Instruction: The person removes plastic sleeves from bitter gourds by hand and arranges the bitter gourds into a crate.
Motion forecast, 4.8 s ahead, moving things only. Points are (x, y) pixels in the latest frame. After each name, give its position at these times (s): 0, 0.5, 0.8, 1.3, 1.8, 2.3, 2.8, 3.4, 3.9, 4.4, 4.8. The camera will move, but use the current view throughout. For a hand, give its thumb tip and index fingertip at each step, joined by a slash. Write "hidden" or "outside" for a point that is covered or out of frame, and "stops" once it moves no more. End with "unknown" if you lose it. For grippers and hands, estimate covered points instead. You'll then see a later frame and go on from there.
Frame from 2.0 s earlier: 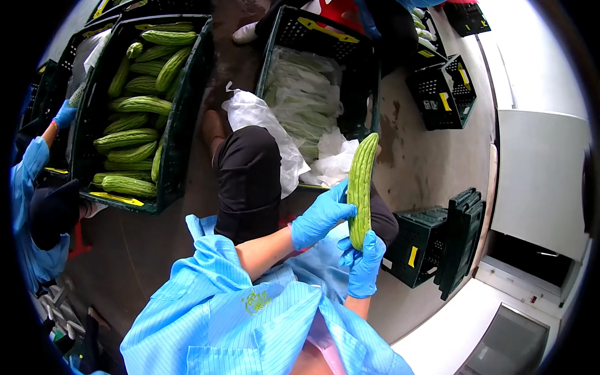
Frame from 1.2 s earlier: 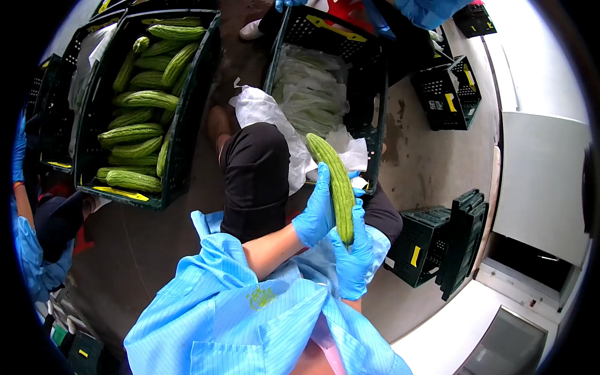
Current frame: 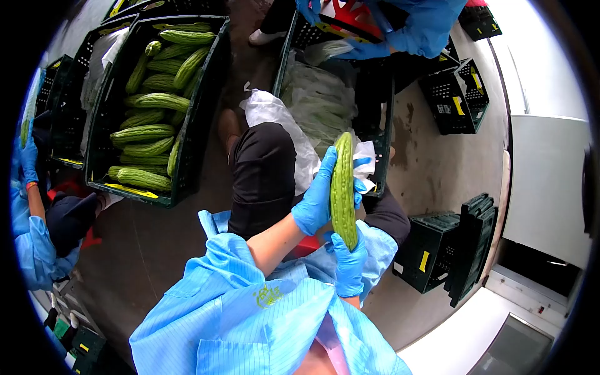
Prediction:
bare green bitter gourd: (343, 190) (337, 187) (340, 187) (351, 163) (119, 124) (181, 140) (180, 141) (177, 154) stops
bunch of white plastic sleeves: (286, 129) (286, 129) (286, 129) (286, 129) (286, 129) (286, 129) (286, 129) (287, 150) (351, 144) (356, 156) (352, 157)
left hand: (332, 151)/(362, 163) (326, 151)/(351, 163) (332, 148)/(356, 162) (359, 170)/(351, 154) (131, 128)/(113, 116) (182, 152)/(171, 144) (179, 149)/(171, 143) (266, 39)/(264, 16) (280, 22)/(289, 22) (306, 22)/(316, 24) (314, 22)/(325, 24)
right hand: (332, 235)/(347, 218) (327, 236)/(354, 211) (326, 237)/(352, 212) (339, 219)/(356, 201) (330, 191)/(336, 176) (311, 175)/(318, 184) (317, 172)/(320, 170) (322, 168)/(317, 151) (373, 166)/(386, 149) (321, 157)/(327, 151) (328, 167)/(329, 164)

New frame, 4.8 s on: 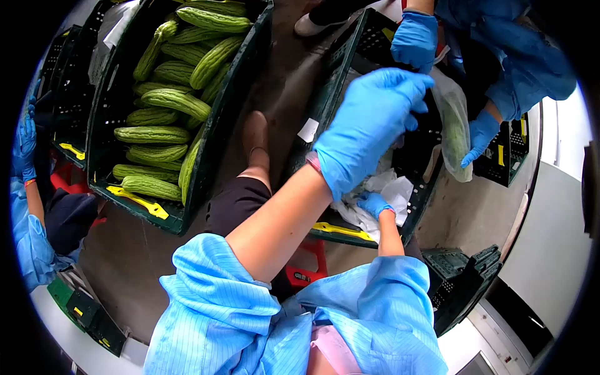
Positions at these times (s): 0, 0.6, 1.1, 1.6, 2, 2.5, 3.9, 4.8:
bunch of white plastic sleeves: (384, 195) (385, 222) stops
bitter gourd in a plastic sleeve: hidden hidden hidden hidden hidden hidden (393, 209) (411, 213)
left hand: (421, 84)/(431, 86) (366, 52)/(386, 53) (377, 50)/(392, 67) (372, 51)/(395, 65) (336, 36)/(367, 54) (284, 33)/(317, 33) (453, 131)/(445, 132) (403, 233)/(409, 193)
right hand: (357, 202)/(358, 196) (327, 183)/(327, 176) (299, 177)/(304, 166) (324, 152)/(330, 136) (340, 64)/(348, 45) (330, 81)/(338, 57) (412, 220)/(434, 185) (430, 200)/(423, 199)

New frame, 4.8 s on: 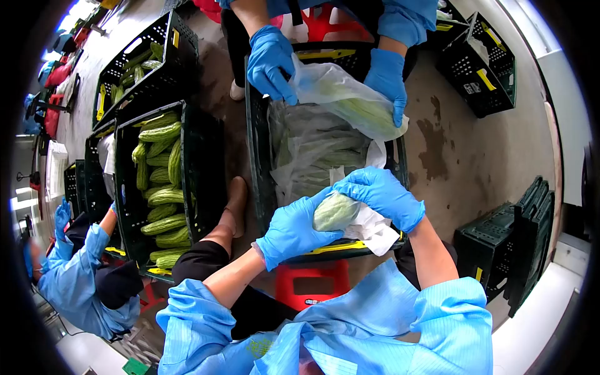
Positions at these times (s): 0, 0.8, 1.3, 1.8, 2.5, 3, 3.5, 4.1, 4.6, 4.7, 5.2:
bitter gourd in a plastic sleeve: (336, 211) (261, 234) (313, 236) (324, 203) (315, 218) (317, 209) (280, 184) (280, 177) stops
left hand: (339, 233)/(332, 191) (257, 198)/(280, 193) (289, 205)/(311, 208) (285, 162)/(314, 170) (291, 179)/(312, 183) (290, 171)/(311, 173) (242, 139)/(266, 137) (237, 136)/(260, 130) stops
right hand: (345, 189)/(343, 190) (326, 178)/(321, 175) (309, 199)/(306, 185) (329, 188)/(319, 183) (331, 190)/(318, 191) (332, 182)/(319, 184) (311, 180)/(298, 184) (316, 177)/(302, 182) (317, 174)/(302, 181) (316, 174)/(300, 181) (317, 180)/(305, 185)

